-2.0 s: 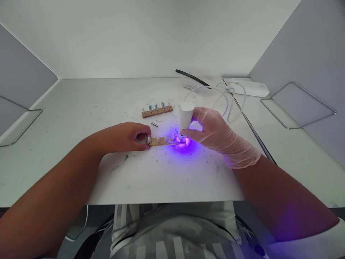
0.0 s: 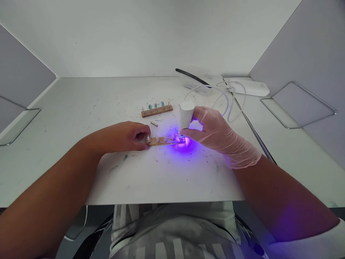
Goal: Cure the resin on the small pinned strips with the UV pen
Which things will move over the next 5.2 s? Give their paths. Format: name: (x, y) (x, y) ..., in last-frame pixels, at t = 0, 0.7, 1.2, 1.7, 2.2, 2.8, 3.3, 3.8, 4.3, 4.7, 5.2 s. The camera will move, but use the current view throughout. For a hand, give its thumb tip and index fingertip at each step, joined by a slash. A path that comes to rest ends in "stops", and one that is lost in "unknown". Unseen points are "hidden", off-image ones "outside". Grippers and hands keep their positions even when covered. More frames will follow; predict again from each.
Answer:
right hand: (182, 129)/(183, 128) (182, 128)/(183, 127) (182, 129)/(182, 127) (182, 129)/(182, 127) (182, 129)/(182, 127) (182, 128)/(185, 126) (183, 128)/(185, 127) (183, 124)/(185, 122) (187, 118)/(190, 116) (189, 124)/(191, 120) (188, 126)/(189, 122)

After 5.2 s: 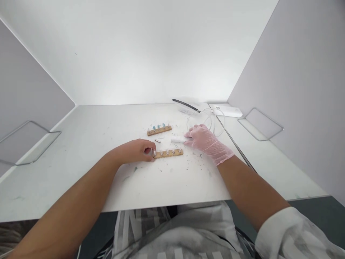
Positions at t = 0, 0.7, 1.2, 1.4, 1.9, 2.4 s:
right hand: (185, 142)/(185, 138) (182, 137)/(181, 132) (190, 159)/(192, 149) (186, 160)/(187, 151) (180, 160)/(182, 157) (183, 159)/(182, 155)

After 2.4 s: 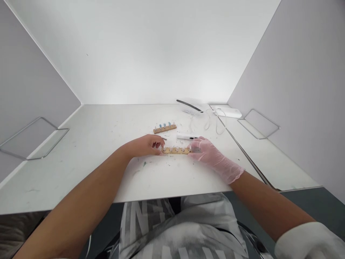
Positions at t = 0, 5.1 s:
left hand: (163, 154)/(161, 151) (156, 135)/(153, 135)

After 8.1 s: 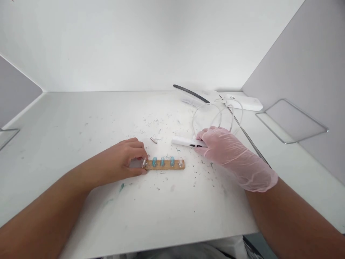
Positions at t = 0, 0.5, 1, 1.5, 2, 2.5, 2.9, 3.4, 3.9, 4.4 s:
white UV pen: (189, 143) (188, 143) (187, 142) (189, 129) (194, 128) (194, 132) (195, 133) stops
left hand: (145, 169)/(143, 168) (145, 169)/(143, 168) (144, 169)/(142, 168) (145, 168)/(142, 169) (147, 168)/(145, 168) (153, 167)/(146, 166) stops
right hand: (199, 144)/(200, 146) (196, 145)/(199, 145) (192, 144)/(190, 143) (189, 139)/(188, 135) (184, 143)/(184, 136) (183, 147)/(182, 137) (185, 147)/(184, 142) (185, 148)/(184, 141) (184, 149)/(184, 141) (183, 152)/(183, 142)

